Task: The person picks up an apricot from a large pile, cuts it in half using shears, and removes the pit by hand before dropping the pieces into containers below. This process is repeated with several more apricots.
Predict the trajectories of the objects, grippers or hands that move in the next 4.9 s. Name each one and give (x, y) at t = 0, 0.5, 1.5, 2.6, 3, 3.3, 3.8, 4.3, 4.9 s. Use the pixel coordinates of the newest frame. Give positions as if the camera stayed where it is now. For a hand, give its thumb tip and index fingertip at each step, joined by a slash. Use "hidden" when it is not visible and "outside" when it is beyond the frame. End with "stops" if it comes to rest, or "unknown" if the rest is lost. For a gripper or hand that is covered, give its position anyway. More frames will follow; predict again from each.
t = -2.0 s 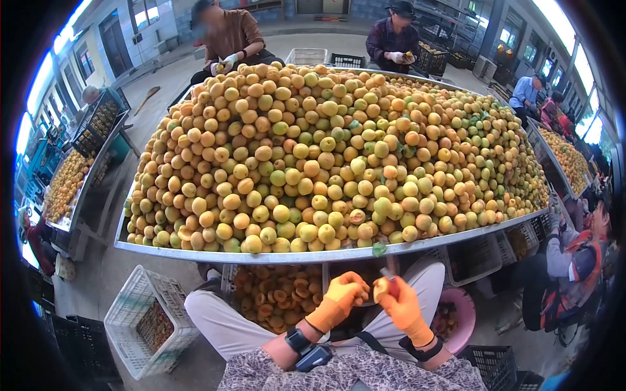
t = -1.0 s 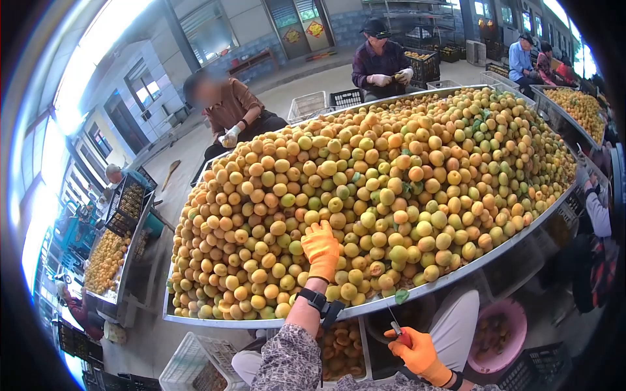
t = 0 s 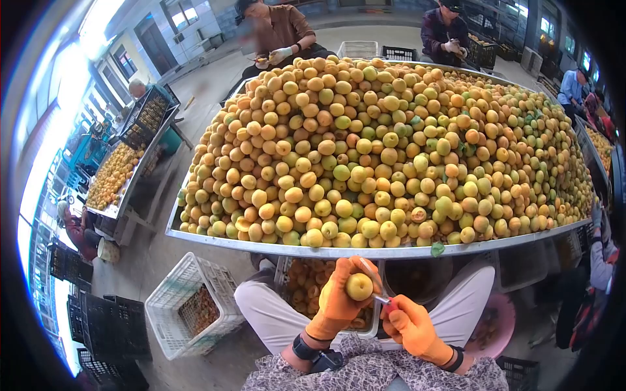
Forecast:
red-handled curved knife: (383, 299) (378, 309) (397, 313) (394, 336) (393, 328) (401, 331) (405, 324) (393, 313) (376, 301)
yellow apricot: (359, 286) (363, 303) (338, 286) (370, 331) (373, 321) (376, 324) (380, 318) (365, 302) (374, 315)
left hand: (345, 264)/(374, 270) (349, 277)/(376, 291) (340, 299)/(342, 265) (366, 359)/(392, 299) (370, 345)/(387, 304) (384, 351)/(396, 308) (385, 343)/(389, 303) (374, 321)/(376, 286) (374, 310)/(387, 279)
right hand: (393, 310)/(384, 317) (385, 324)/(384, 328) (406, 326)/(398, 338) (385, 340)/(387, 336) (389, 335)/(395, 335) (397, 338)/(396, 334) (402, 332)/(402, 330) (398, 328)/(407, 327) (378, 328)/(378, 293)

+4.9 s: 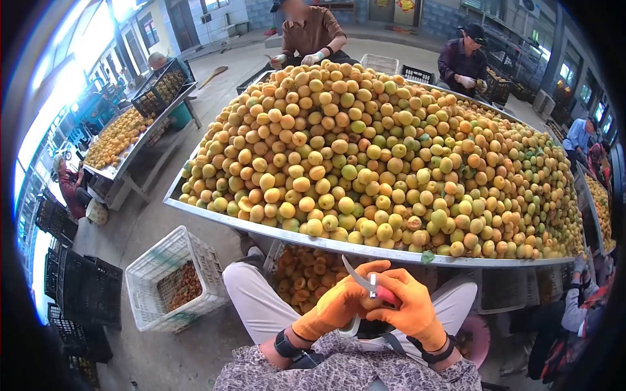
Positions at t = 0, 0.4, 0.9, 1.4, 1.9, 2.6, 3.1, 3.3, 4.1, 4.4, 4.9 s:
red-handled curved knife: (373, 286) (370, 294) (368, 258) (351, 286) (384, 286) (381, 285) (368, 295) (424, 263) (461, 264) (440, 242) (389, 261)
yellow apricot: (369, 300) (364, 301) (306, 292) (329, 295) (378, 305) (366, 298) (359, 285) hidden hidden hidden hidden
yellow-green apricot: hidden hidden hidden hidden hidden hidden hidden hidden (400, 162) (403, 191) (371, 253)
left hand: (371, 293)/(384, 269) (359, 281)/(375, 273) (289, 266)/(322, 280) (326, 273)/(340, 287) (382, 275)/(394, 284) (375, 284)/(380, 272) (353, 270)/(361, 271) (332, 253)/(329, 246) (407, 163)/(395, 153) (392, 185)/(407, 181) (353, 245)/(380, 237)
right hand: (370, 315)/(376, 279) (351, 313)/(363, 287) (362, 279)/(363, 257) (336, 309)/(343, 283) (387, 291)/(395, 284) (380, 299)/(384, 287) (379, 295)/(385, 290) (422, 280)/(425, 273) (459, 276)/(462, 269) (452, 250)/(433, 262) (407, 273)/(384, 290)

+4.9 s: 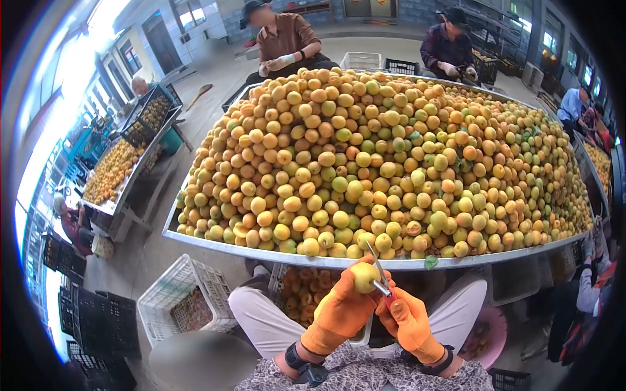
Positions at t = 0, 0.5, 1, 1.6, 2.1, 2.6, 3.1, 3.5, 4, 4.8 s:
red-handled curved knife: (382, 285) (372, 302) (381, 300) (376, 318) (377, 331) (393, 341) (400, 340) (384, 340) (393, 344) (419, 312)
yellow-green apricot: (364, 278) (354, 295) (355, 288) (356, 297) (359, 317) (375, 342) (377, 348) (359, 329) (368, 337) (326, 293)
left hand: (344, 274)/(373, 258) (336, 290)/(364, 279) (344, 293)/(351, 262) (333, 306)/(372, 276) (346, 335)/(376, 291) (368, 367)/(394, 311) (360, 376)/(403, 321) (361, 355)/(377, 306) (371, 365)/(389, 320) (335, 300)/(346, 283)
right hand: (401, 299)/(381, 313) (380, 315)/(369, 320) (393, 315)/(379, 327) (388, 332)/(379, 344) (388, 342)/(376, 345) (390, 348)/(373, 330) (390, 352)/(382, 324) (390, 346)/(374, 346) (397, 349)/(379, 347) (407, 334)/(408, 338)

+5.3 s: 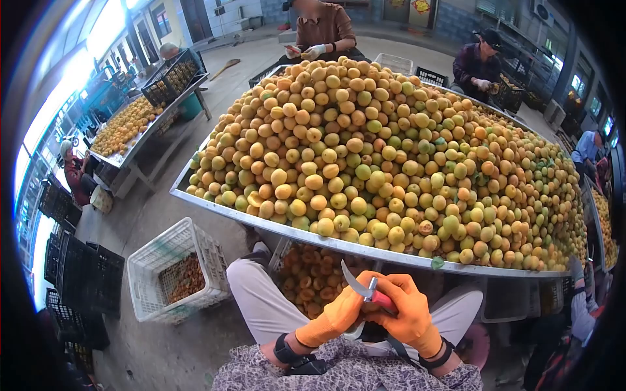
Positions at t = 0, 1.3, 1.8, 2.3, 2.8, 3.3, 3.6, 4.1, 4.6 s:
red-handled curved knife: (370, 290) (387, 276) (394, 289) (387, 287) (372, 300) (362, 308) (381, 306) (406, 297) (400, 279)
yellow-green apricot: (370, 304) (370, 306) (371, 318) (374, 311) (370, 317) (366, 331) (371, 330) (389, 318) (367, 288)
left hand: (377, 296)/(385, 281) (376, 337)/(369, 273) (396, 332)/(382, 290) (374, 311)/(376, 284) (369, 314)/(376, 298) (365, 326)/(371, 311) (364, 336)/(374, 318) (355, 313)/(362, 307) (306, 270)/(318, 267)
right hand: (368, 316)/(375, 280) (366, 327)/(358, 286) (363, 334)/(358, 309) (365, 331)/(366, 296) (360, 339)/(363, 305) (358, 347)/(360, 320) (358, 347)/(364, 326) (382, 331)/(383, 305) (385, 298)/(396, 275)

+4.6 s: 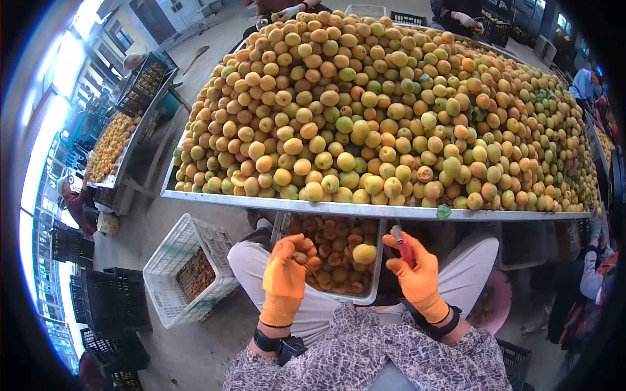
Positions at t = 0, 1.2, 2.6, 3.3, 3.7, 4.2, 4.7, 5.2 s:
red-handled curved knife: (400, 239) (472, 222) (382, 265) (393, 281) (402, 294) (405, 299) (412, 301) (416, 303)
green and orange apricot: hidden hidden (362, 242) (371, 267) (378, 284) (377, 289) (384, 291) (398, 297)
left hand: (293, 245)/(308, 239) (345, 167)/(353, 155) (336, 235)/(379, 230) (380, 296)/(386, 245) (388, 312)/(399, 264) (392, 323)/(405, 273) (398, 326)/(409, 281) (412, 334)/(420, 288)
right hand: (386, 264)/(395, 235) (470, 240)/(451, 234) (387, 277)/(378, 275) (393, 293)/(385, 292) (401, 300)/(382, 287) (406, 304)/(388, 296) (410, 306)/(396, 298) (416, 310)/(405, 300)

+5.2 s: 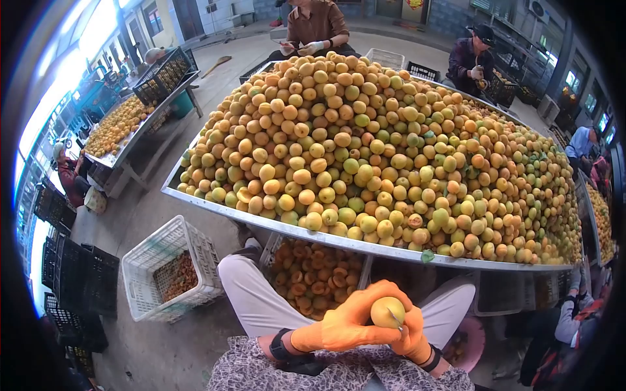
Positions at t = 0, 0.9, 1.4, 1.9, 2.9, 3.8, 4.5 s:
red-handled curved knife: (399, 325) (375, 294) (360, 294) (360, 292) (367, 296) (336, 296) (342, 289)
green and orange apricot: (387, 313) (344, 277) (345, 280) (348, 282) (358, 302) (331, 303) (336, 294)
left hand: (397, 345)/(406, 307) (322, 262)/(358, 266) (326, 265)/(359, 268) (337, 272)/(356, 273) (366, 294)/(376, 290) (330, 274)/(349, 292) (339, 303)/(325, 272)
right hand: (400, 328)/(388, 323) (386, 307)/(372, 322) (370, 308)/(360, 311) (358, 303)/(360, 306) (354, 304)/(361, 275) (336, 311)/(338, 272) (331, 306)/(336, 283)

